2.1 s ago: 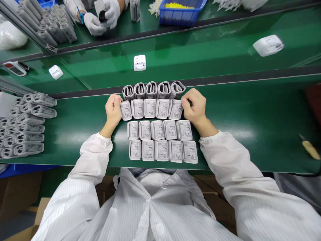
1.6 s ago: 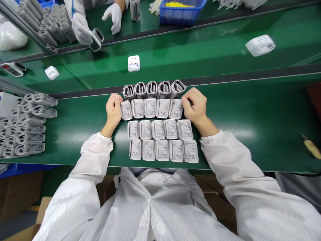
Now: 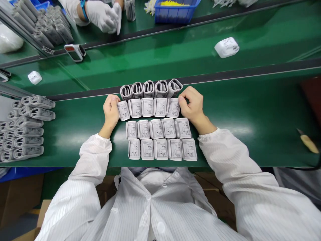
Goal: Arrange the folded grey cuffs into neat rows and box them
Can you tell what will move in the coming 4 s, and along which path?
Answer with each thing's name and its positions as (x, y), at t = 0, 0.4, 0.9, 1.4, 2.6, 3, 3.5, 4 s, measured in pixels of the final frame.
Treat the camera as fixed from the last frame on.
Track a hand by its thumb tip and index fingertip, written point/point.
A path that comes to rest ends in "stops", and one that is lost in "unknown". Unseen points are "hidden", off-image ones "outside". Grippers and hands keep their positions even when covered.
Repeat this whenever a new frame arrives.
left hand: (113, 95)/(118, 104) (113, 96)/(117, 104) (112, 96)/(117, 106) (111, 97)/(117, 105) (111, 98)/(117, 105) (112, 97)/(117, 105) (120, 108)/(116, 110) (148, 113)/(149, 101)
right hand: (179, 96)/(180, 103) (177, 96)/(180, 102) (177, 96)/(178, 103) (176, 95)/(176, 103) (176, 95)/(176, 103) (176, 95)/(176, 103) (176, 97)/(176, 103) (155, 113)/(153, 98)

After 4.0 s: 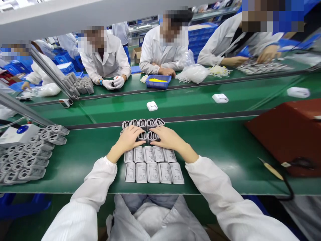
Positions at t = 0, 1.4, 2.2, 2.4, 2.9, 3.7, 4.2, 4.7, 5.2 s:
folded grey cuff: (151, 137) (138, 126) (138, 125) (138, 125) (139, 125) (140, 125) (140, 125) (142, 123) (159, 135)
folded grey cuff: hidden (155, 127) (156, 126) (157, 126) (159, 126) (160, 126) (160, 126) (162, 124) (171, 136)
left hand: (144, 142)/(145, 132) (149, 140)/(132, 109) (146, 143)/(130, 105) (148, 138)/(131, 106) (141, 140)/(132, 109) (131, 135)/(131, 105) (136, 139)/(131, 105) (137, 134)/(134, 105) (124, 139)/(121, 130)
right hand: (150, 142)/(148, 131) (148, 119)/(146, 114) (152, 117)/(148, 113) (152, 117)/(149, 113) (153, 117)/(151, 113) (154, 116)/(152, 113) (155, 116)/(152, 112) (157, 115)/(155, 110) (166, 138)/(167, 132)

